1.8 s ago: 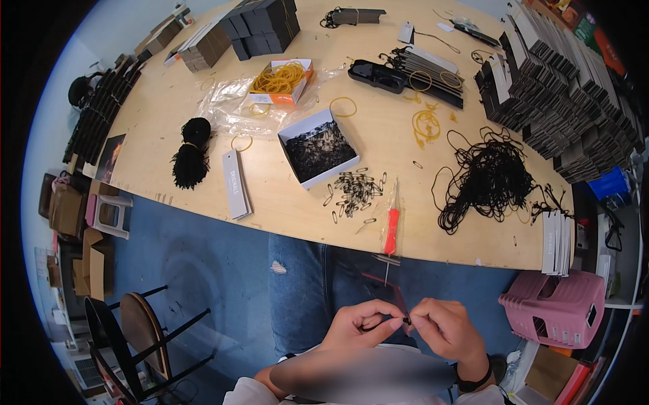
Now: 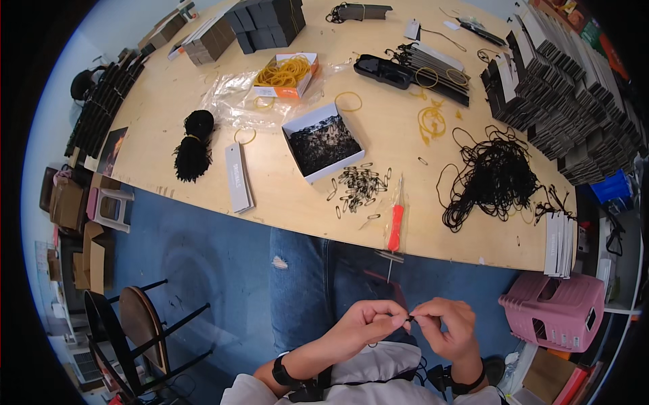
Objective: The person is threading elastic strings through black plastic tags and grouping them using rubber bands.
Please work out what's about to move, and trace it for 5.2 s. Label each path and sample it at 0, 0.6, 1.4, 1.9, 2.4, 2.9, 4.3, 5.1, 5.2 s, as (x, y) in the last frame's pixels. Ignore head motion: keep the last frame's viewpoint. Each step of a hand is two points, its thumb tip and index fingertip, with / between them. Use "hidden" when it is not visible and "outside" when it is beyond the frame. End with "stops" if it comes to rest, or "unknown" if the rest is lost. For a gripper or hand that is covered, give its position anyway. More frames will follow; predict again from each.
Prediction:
black elastic string with safety pin: (410, 318) (410, 317) (404, 332) (403, 317) (406, 326) (403, 304) (393, 279) (398, 294) (399, 301)
gray rectangular hang tag: (390, 258) (390, 258) (390, 258) (390, 258) (390, 258) (390, 258) (390, 276) (388, 294) (392, 298)
left hand: (400, 317)/(407, 323) (403, 319)/(409, 322) (383, 334)/(388, 322) (363, 312)/(370, 307) (352, 319)/(357, 317) (351, 296)/(354, 292) (377, 273)/(378, 270) (379, 295)/(376, 293) (384, 300)/(382, 298)
right hand: (414, 317)/(417, 312) (418, 317)/(415, 308) (416, 333)/(419, 328) (432, 314)/(427, 302) (439, 324)/(450, 323) (437, 310)/(442, 297) (405, 274)/(403, 271) (407, 298)/(409, 295) (404, 303)/(406, 299)

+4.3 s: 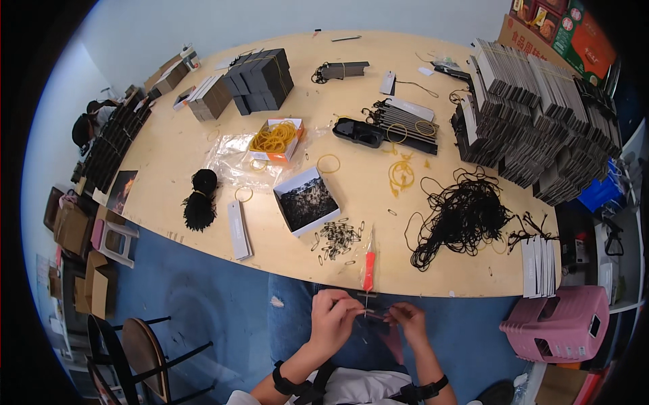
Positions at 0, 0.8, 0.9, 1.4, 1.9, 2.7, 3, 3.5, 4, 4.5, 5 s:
black elastic string with safety pin: (376, 315) (377, 327) (378, 332) (398, 346) (368, 309) (388, 347) (379, 332) (464, 242) (518, 231) hidden hidden
gray rectangular hang tag: (367, 311) (367, 326) (370, 329) (380, 332) (390, 336) (418, 352) (422, 350) (485, 275) (526, 267) stops
black elastic string: hidden hidden hidden hidden hidden hidden hidden hidden hidden (426, 200) (469, 270)
left hand: (359, 310)/(358, 306) (362, 328)/(358, 326) (366, 332)/(364, 330) (391, 352)/(396, 344) (353, 290)/(351, 284) (383, 349)/(394, 338) (360, 323)/(356, 314) (352, 288)/(353, 275) (318, 283)/(319, 273) (329, 279)/(328, 266) (330, 279)/(332, 271)
right hand: (392, 310)/(390, 308) (389, 330)/(390, 327) (385, 335)/(386, 331) (389, 357)/(388, 324) (386, 346)/(380, 339) (419, 360)/(413, 344) (424, 358)/(418, 344) (485, 293)/(492, 288) (510, 269)/(519, 259) (431, 209)/(435, 205) (484, 262)/(485, 259)

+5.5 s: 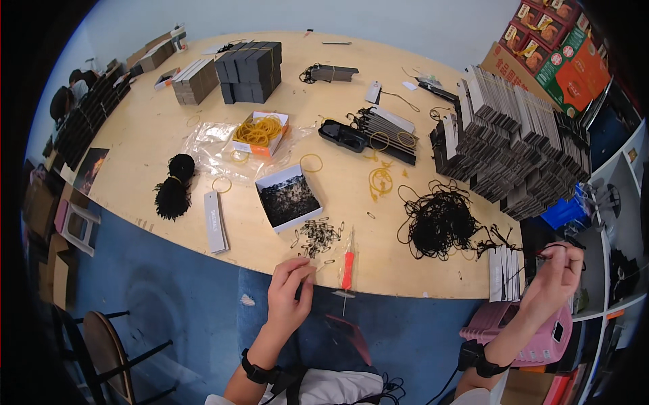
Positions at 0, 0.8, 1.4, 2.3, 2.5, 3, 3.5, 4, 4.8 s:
black elastic string: (537, 257) (407, 265) (391, 260) (399, 275) (401, 275) (404, 274) (403, 275) (337, 291) (375, 298)
left hand: (308, 277)/(311, 271) (308, 279)/(313, 269) (316, 274)/(316, 266) (335, 278)/(329, 275) (337, 280)/(332, 278) (343, 284)/(340, 281) (346, 288)/(348, 283) (279, 263)/(277, 265) (357, 314)/(360, 311)
right hand: (557, 251)/(561, 254) (447, 255)/(452, 254) (386, 262)/(392, 259) (354, 284)/(351, 283) (354, 281)/(352, 281) (357, 283)/(355, 278) (357, 286)/(355, 281) (415, 323)/(407, 321) (388, 302)/(396, 302)

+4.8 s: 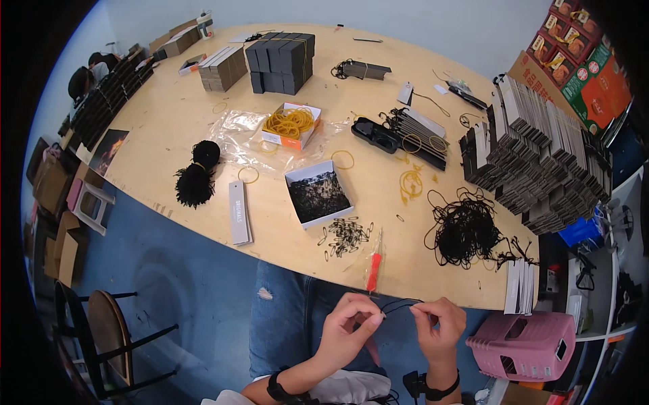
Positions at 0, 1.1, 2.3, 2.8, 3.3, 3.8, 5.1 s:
black elastic string: (399, 303) (388, 326) (401, 339) (397, 340) (400, 341) (400, 344) (382, 327)
left hand: (380, 317)/(382, 314) (378, 322)/(381, 321) (395, 343)/(398, 340) (393, 343)/(394, 343) (392, 344)/(395, 344) (393, 345)/(399, 344) (365, 323)/(370, 326)
right hand: (411, 307)/(419, 308) (391, 328)/(400, 322) (400, 338)/(405, 333) (399, 338)/(401, 335) (403, 338)/(405, 333) (401, 342)/(403, 336) (397, 329)/(402, 326)

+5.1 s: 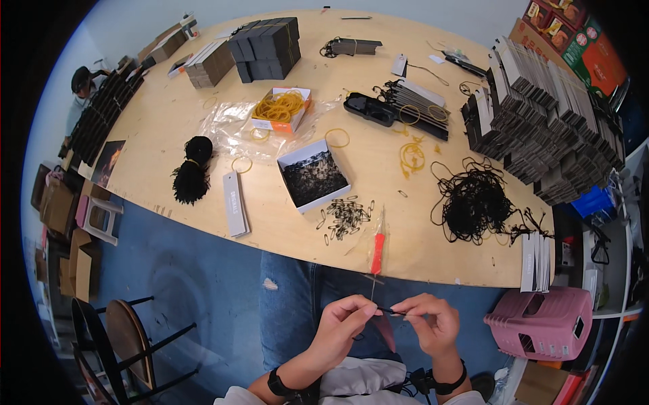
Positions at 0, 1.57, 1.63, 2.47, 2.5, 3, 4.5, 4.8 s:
left hand: (371, 308)/(377, 312) (386, 314)/(386, 307) (386, 319)/(388, 312) (380, 320)/(383, 315) (380, 320)/(383, 315) (380, 313)/(380, 307) (388, 316)/(393, 312) (385, 315)/(393, 317)
right hand: (405, 313)/(411, 311) (396, 309)/(399, 307) (398, 310)/(401, 307) (392, 315)/(393, 310) (392, 315)/(394, 310) (391, 311)/(396, 306) (399, 315)/(395, 305) (390, 319)/(389, 307)

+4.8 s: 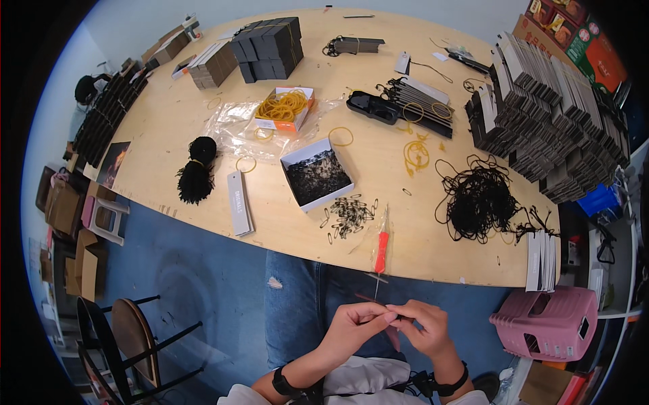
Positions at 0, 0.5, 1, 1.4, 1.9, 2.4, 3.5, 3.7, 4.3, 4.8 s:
black elastic string: (398, 316) (391, 332) (387, 319) (404, 305) (393, 292) (382, 304) (378, 308) (373, 313) (379, 321) (380, 324)
gray rectangular hang tag: (378, 278) (378, 278) (378, 278) (378, 278) (377, 280) (373, 304) (371, 309) (373, 312) hidden hidden
left hand: (389, 314)/(397, 317) (381, 327)/(373, 312) (353, 310)/(355, 306) (367, 302)/(367, 296) (367, 281)/(367, 272) (361, 301)/(363, 296) (361, 306)/(359, 304) (362, 307)/(360, 307) (372, 324)/(371, 322) (378, 325)/(379, 318)
right hand: (394, 318)/(392, 306) (398, 336)/(400, 332) (415, 326)/(409, 308) (436, 310)/(435, 306) (413, 298)/(411, 296) (396, 307)/(394, 306) (392, 316)/(390, 312) (383, 317)/(383, 313) (382, 320)/(386, 315) (366, 342)/(370, 317)

